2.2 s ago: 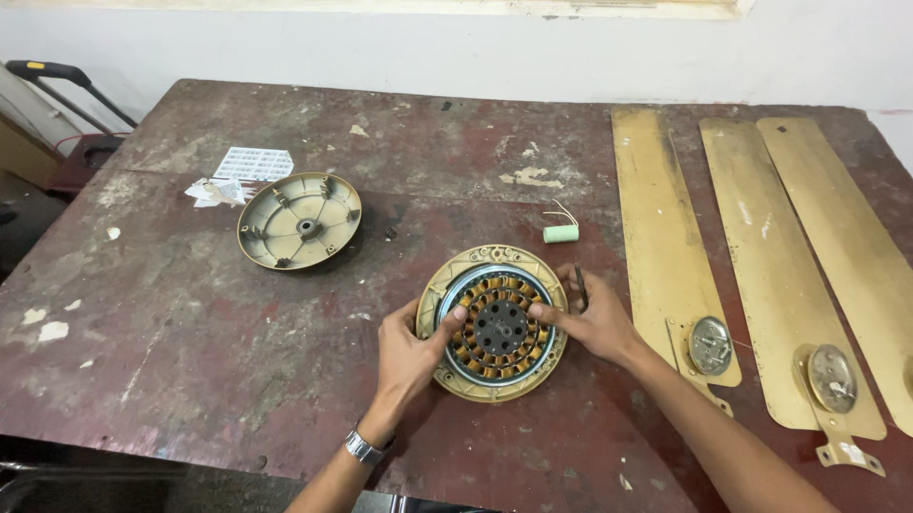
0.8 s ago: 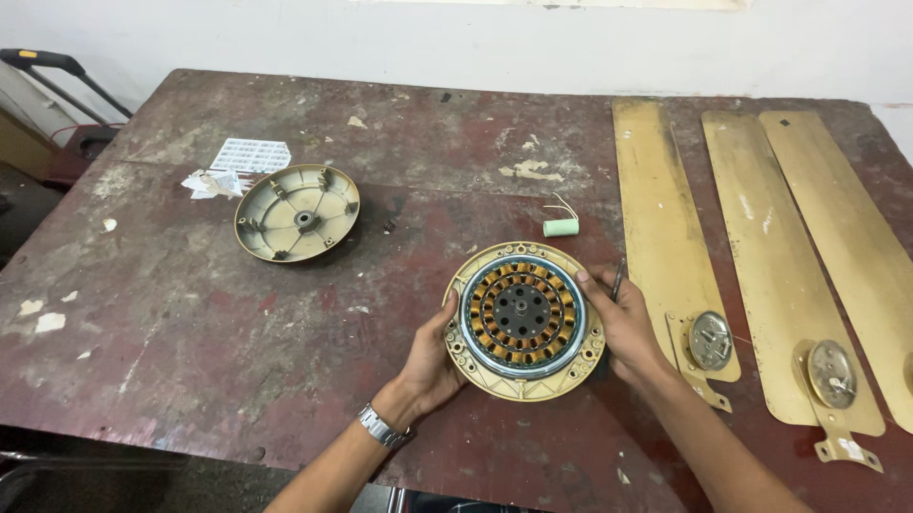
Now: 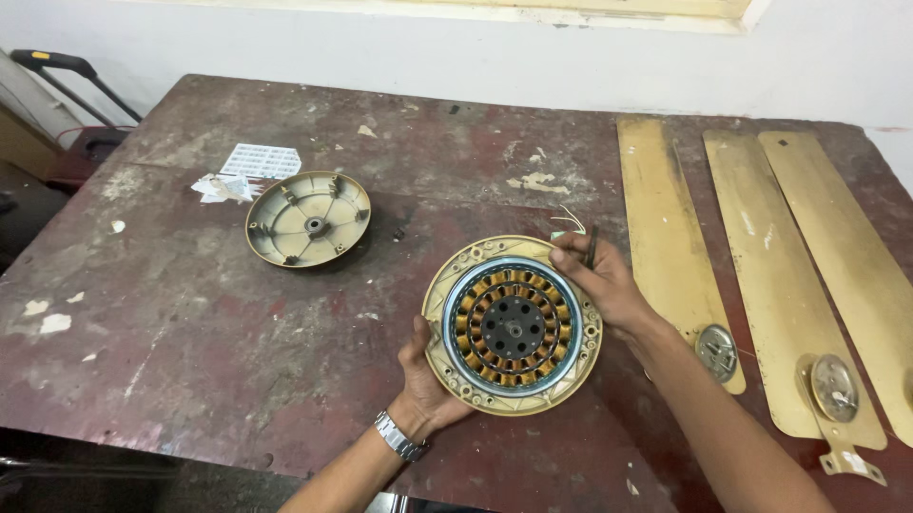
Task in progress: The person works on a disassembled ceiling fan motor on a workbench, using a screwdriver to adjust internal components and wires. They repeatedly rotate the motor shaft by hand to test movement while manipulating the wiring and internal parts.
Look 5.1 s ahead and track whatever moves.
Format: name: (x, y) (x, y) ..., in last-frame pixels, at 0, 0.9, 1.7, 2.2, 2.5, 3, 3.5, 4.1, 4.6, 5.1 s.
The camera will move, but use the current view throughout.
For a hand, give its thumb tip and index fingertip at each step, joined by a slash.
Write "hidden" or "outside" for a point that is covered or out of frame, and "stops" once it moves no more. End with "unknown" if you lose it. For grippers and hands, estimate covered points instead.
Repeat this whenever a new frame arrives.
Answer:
round fan motor with copper coils in gold housing: (512, 325) (445, 285) (432, 272) (443, 278) (449, 279) (468, 293) (486, 301) (501, 311) (506, 309) (503, 275)
screwdriver with dark green handle: (591, 248) (521, 241) (505, 274) (488, 279) (501, 281) (499, 278) (506, 271) (525, 263) (564, 221) (574, 215)
left hand: (414, 319)/(496, 300) (357, 302)/(431, 268) (376, 300)/(421, 258) (398, 305)/(434, 265) (399, 304)/(435, 267) (408, 292)/(467, 280) (415, 293)/(485, 284) (426, 310)/(499, 296) (417, 301)/(495, 292) (479, 331)/(497, 305)
right hand: (551, 253)/(541, 257) (485, 243)/(509, 219) (498, 278)/(489, 255) (490, 285)/(491, 270) (496, 286)/(497, 272) (485, 288)/(485, 256) (477, 267)/(487, 287) (492, 262)/(506, 283) (529, 225)/(543, 228) (544, 206)/(544, 222)

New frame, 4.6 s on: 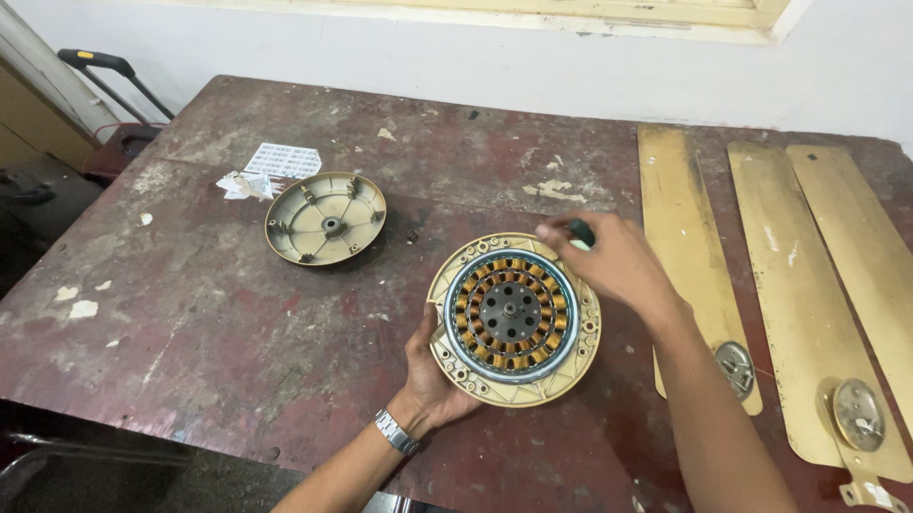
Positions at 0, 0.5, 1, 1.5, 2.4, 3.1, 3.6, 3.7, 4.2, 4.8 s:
round fan motor with copper coils in gold housing: (514, 318) (512, 283) (514, 292) (528, 304) (524, 307) (527, 311) (534, 315) (532, 313) stops
screwdriver with dark green handle: (576, 231) (587, 225) (609, 213) (576, 264) (545, 279) (535, 284) (545, 274) (548, 278) (543, 280) (537, 285)
left hand: (425, 305)/(503, 299) (486, 339)/(505, 313) (488, 356)/(489, 306) (498, 367)/(494, 309) (497, 364)/(497, 309) (497, 366)/(500, 314) stops
right hand: (540, 234)/(554, 237) (557, 215)/(556, 231) (578, 198)/(580, 214) (577, 228)/(587, 278) (540, 244)/(556, 289) (530, 247)/(555, 291) (531, 239)/(554, 282) (537, 236)/(563, 281) (536, 239)/(554, 289) (526, 244)/(542, 291)

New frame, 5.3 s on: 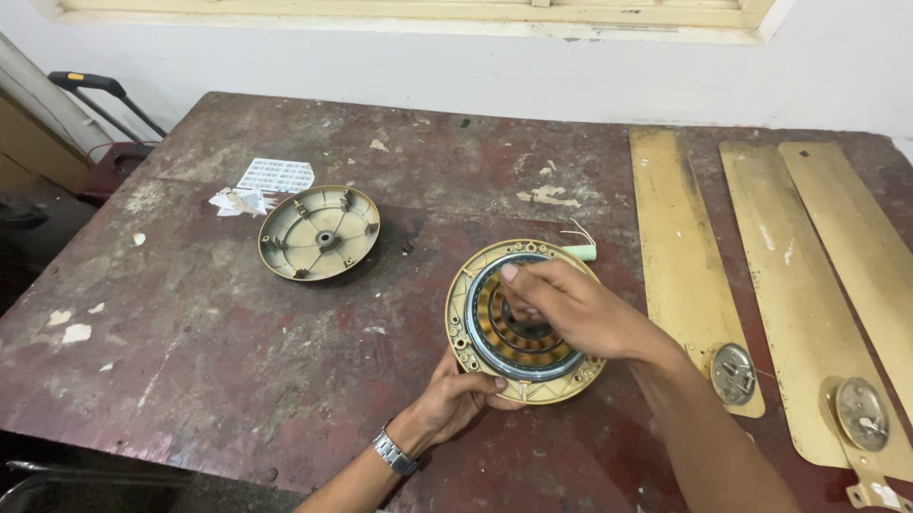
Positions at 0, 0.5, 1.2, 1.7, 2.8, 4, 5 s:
screwdriver with dark green handle: (526, 296) (537, 284) (586, 266) (560, 272) (545, 284) (539, 275) (540, 274)
right hand: (514, 255)/(539, 305) (541, 238)/(555, 290) (606, 196)/(618, 250) (569, 219)/(591, 270) (540, 239)/(565, 288) (529, 240)/(542, 290) (533, 239)/(547, 291)

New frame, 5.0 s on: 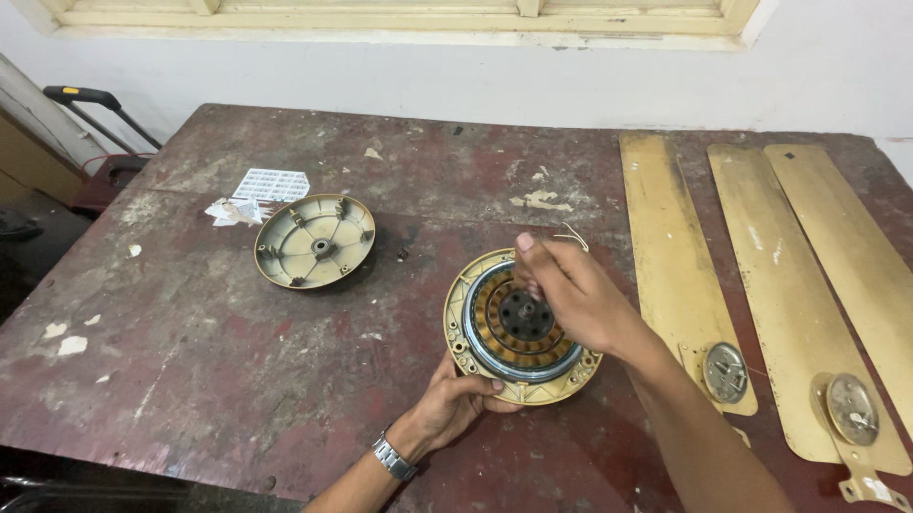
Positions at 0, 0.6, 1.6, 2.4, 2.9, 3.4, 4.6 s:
round fan motor with copper coils in gold housing: (524, 325) (524, 322) (522, 323) (514, 309) (532, 301) (527, 303) (519, 295)
screwdriver with dark green handle: (532, 276) (529, 276) (590, 238) (576, 248) (618, 255) (608, 251) (590, 261)
left hand: (496, 382)/(497, 332) (498, 381)/(499, 329) (492, 382)/(490, 328) (466, 342)/(487, 321) (482, 340)/(468, 282) (491, 362)/(475, 297) (440, 370)/(446, 408)
right hand: (524, 242)/(540, 293) (526, 243)/(538, 292) (562, 230)/(578, 234) (549, 237)/(554, 248) (584, 229)/(587, 235) (572, 231)/(575, 246) (563, 242)/(565, 246)

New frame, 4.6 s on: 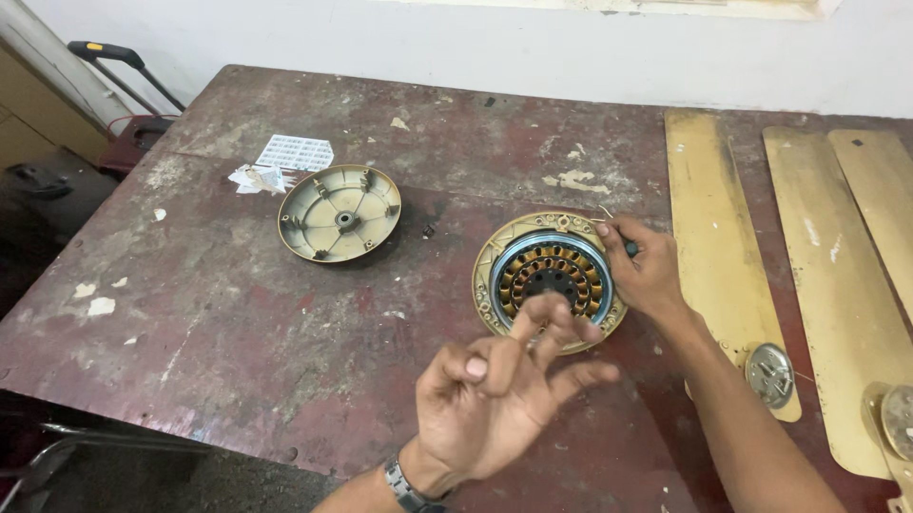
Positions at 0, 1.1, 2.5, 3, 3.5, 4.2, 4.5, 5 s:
round fan motor with copper coils in gold housing: (549, 281) (547, 294) (549, 293) (550, 299) (541, 295) (549, 299) stops
screwdriver with dark green handle: (629, 249) (620, 257) (623, 248) (641, 331) (583, 337) (592, 344) (593, 355) (619, 316)
left hand: (476, 359)/(477, 397) (596, 484)/(554, 464) (481, 253)/(493, 273) (484, 263)/(488, 281) (480, 277)/(485, 278) (493, 288)/(496, 280) (492, 294)/(494, 285) (512, 310)/(512, 281)
right hand: (602, 227)/(603, 232) (593, 236)/(592, 236) (607, 224)/(604, 228) (689, 390)/(662, 395) (608, 417)/(614, 422) (624, 402)/(632, 422) (624, 424)/(614, 436) (666, 292)/(635, 288)

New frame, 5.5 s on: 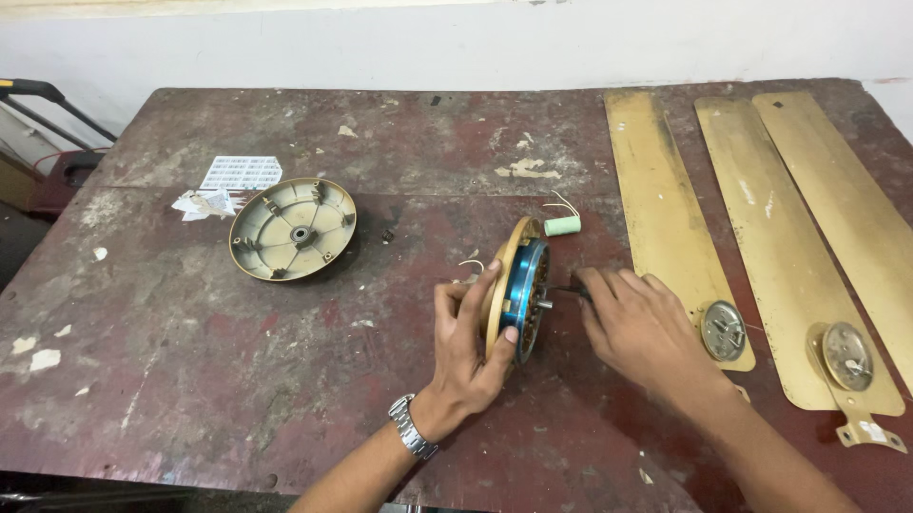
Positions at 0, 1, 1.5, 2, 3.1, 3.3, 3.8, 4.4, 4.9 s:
round fan motor with copper coils in gold housing: (516, 294) (551, 299) (558, 309) (507, 271) (504, 263) (503, 263) (507, 265) (495, 262) (503, 265)
screwdriver with dark green handle: (573, 291) (577, 309) (566, 301) (555, 292) (539, 274) (544, 275) (543, 279) (563, 283) (540, 291)
left hand: (514, 333)/(491, 267) (539, 346)/(547, 286) (543, 347)/(558, 315) (489, 287)/(484, 257) (481, 278)/(476, 247) (482, 276)/(476, 244) (486, 273)/(483, 241) (466, 265)/(461, 234) (504, 297)/(478, 246)
right hand: (583, 304)/(581, 274) (581, 318)/(575, 303) (578, 331)/(591, 338) (542, 300)/(559, 280) (553, 285)/(551, 265) (554, 286)/(547, 268) (551, 283)/(543, 269) (537, 287)/(556, 279) (529, 286)/(538, 289)

